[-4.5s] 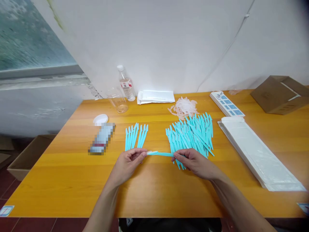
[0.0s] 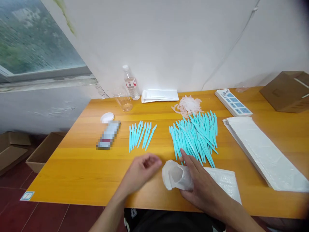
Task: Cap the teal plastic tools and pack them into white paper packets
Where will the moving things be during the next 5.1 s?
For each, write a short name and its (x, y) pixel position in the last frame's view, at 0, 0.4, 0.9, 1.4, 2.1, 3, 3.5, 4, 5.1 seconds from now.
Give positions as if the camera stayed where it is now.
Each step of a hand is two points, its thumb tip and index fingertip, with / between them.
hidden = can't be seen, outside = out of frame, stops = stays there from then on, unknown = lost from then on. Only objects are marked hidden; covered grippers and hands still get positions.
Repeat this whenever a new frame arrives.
white paper packet: (203, 182) (207, 172) (201, 168) (196, 174) (194, 170) (203, 172) (199, 168) (193, 169) (218, 174)
teal plastic tool: (151, 137) (155, 133) (166, 158) hidden hidden hidden hidden hidden hidden
teal plastic tool: (130, 139) (130, 139) (130, 139) (130, 137) (181, 168) hidden hidden hidden hidden
teal plastic tool: (132, 137) (132, 137) (132, 137) (132, 137) (132, 137) (136, 140) (143, 148) hidden hidden
left hand: (160, 158)/(159, 158) (153, 137)/(153, 138) (162, 160)/(162, 160) (131, 135)/(127, 136) (150, 153)/(148, 143) (135, 138)/(133, 141) (143, 148)/(143, 150) (140, 135)/(138, 137) (139, 132)/(136, 135)
right hand: (188, 185)/(181, 152) (198, 179)/(192, 148) (187, 173)/(185, 142) (186, 184)/(183, 150) (182, 178)/(182, 145) (187, 176)/(181, 147) (185, 173)/(180, 144) (183, 178)/(181, 146) (206, 182)/(225, 140)

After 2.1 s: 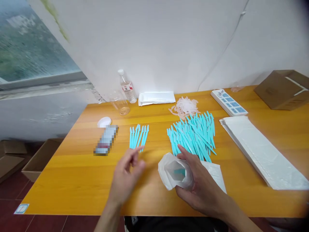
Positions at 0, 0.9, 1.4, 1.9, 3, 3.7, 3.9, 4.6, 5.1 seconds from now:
white paper packet: (192, 174) (201, 175) (197, 171) (191, 172) (215, 178) (182, 168) (182, 175) (185, 167) (181, 177)
teal plastic tool: (131, 139) (134, 144) (140, 153) hidden hidden hidden hidden hidden hidden
teal plastic tool: (136, 137) (136, 137) (136, 137) (136, 137) (138, 135) (127, 163) hidden hidden hidden
teal plastic tool: (138, 137) (138, 137) (138, 137) (138, 137) (138, 137) (138, 137) (138, 137) (126, 146) hidden
left hand: (148, 158)/(145, 148) (133, 142)/(131, 146) (140, 153)/(141, 155) (138, 139)/(136, 141) (137, 136)/(134, 139) (146, 168)/(143, 169) (143, 158)/(144, 151) (132, 145)/(132, 147) (142, 136)/(139, 138)
right hand: (180, 182)/(178, 148) (186, 180)/(179, 150) (183, 177)/(178, 147) (182, 182)/(178, 149) (204, 186)/(220, 143) (184, 183)/(184, 142) (187, 189)/(187, 147) (185, 179)/(176, 147) (190, 191)/(182, 153)

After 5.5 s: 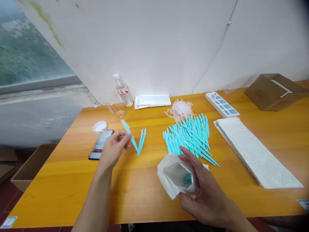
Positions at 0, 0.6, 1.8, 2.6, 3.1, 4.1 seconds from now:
white paper packet: (179, 176) (180, 176) (177, 173) (174, 183) (154, 181) (152, 96)
teal plastic tool: (141, 142) (141, 141) (165, 170) hidden hidden hidden
left hand: (131, 138)/(131, 142) (142, 140)/(139, 142) (143, 143)/(141, 146) outside/(151, 154) (150, 189)/(142, 156) (145, 97)/(146, 97)
right hand: (186, 189)/(182, 150) (185, 189)/(185, 151) (180, 183)/(182, 147) (167, 199)/(193, 145) unknown

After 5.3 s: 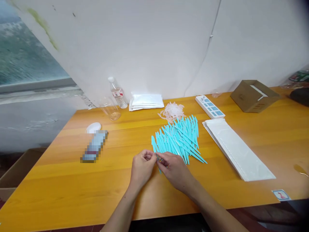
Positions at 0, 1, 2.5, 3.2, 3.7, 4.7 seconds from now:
teal plastic tool: (158, 160) (163, 145) (162, 150) (176, 136) (147, 146) (150, 144)
small translucent cap: hidden hidden (142, 133) (139, 142) (135, 150) (148, 151)
left hand: (156, 153)/(155, 156) (149, 123)/(146, 123) (144, 133)/(145, 133) (153, 120)/(152, 121) (132, 150)/(136, 146) (145, 148)/(148, 152)
right hand: (159, 160)/(155, 157) (161, 151)/(160, 154) (167, 154)/(165, 158) (177, 143)/(174, 141) (154, 150)/(153, 148) (156, 151)/(153, 149)

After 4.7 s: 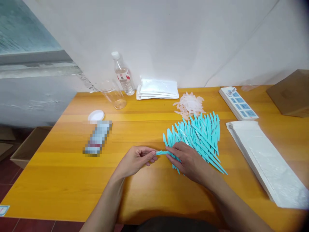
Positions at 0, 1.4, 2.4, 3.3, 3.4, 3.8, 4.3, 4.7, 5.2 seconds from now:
teal plastic tool: (167, 153) (136, 137) stops
teal plastic tool: hidden (170, 152) (189, 136) (171, 145) (171, 144) (174, 143) (159, 147) (139, 135) (136, 132)
small translucent cap: (158, 153) (133, 130) stops
small translucent cap: hidden hidden (164, 123) (156, 143) (156, 142) (156, 143) (148, 142) (137, 131) (135, 130)
left hand: (157, 152)/(159, 155) (167, 150)/(165, 154) (163, 121)/(164, 122) (154, 147)/(158, 143) (155, 148)/(159, 144) (155, 147)/(158, 143) (150, 143)/(148, 141) (138, 138)/(137, 137) (168, 144)/(166, 139)
right hand: (169, 156)/(166, 151) (176, 161)/(173, 161) (192, 141)/(185, 150) (179, 146)/(180, 158) (179, 146)/(180, 158) (181, 146)/(183, 158) (166, 154)/(167, 166) (162, 169)/(164, 174) (174, 160)/(177, 161)

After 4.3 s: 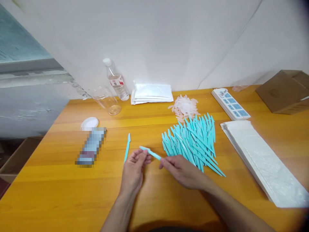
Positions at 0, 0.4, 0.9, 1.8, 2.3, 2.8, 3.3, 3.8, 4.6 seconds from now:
teal plastic tool: (154, 154) (133, 142) (130, 139) stops
teal plastic tool: hidden hidden (172, 155) (164, 158) (190, 141) (182, 143) (166, 154) (142, 155) (138, 156)
small translucent cap: (144, 148) (132, 137) (130, 136) stops
small translucent cap: hidden hidden hidden hidden hidden (165, 124) (154, 155) (135, 143) (134, 142)
left hand: (145, 149)/(144, 147) (133, 144)/(132, 143) (164, 149)/(162, 144) (157, 156)/(157, 158) (175, 110)/(178, 110) (162, 125)/(162, 125) (151, 156)/(154, 154) (140, 144)/(141, 145) (160, 124)/(160, 120)
right hand: (161, 160)/(164, 173) (158, 176)/(162, 181) (171, 165)/(174, 166) (169, 159)/(168, 162) (188, 144)/(186, 142) (185, 147)/(180, 145) (173, 157)/(171, 158) (154, 167)/(157, 171) (185, 151)/(183, 154)

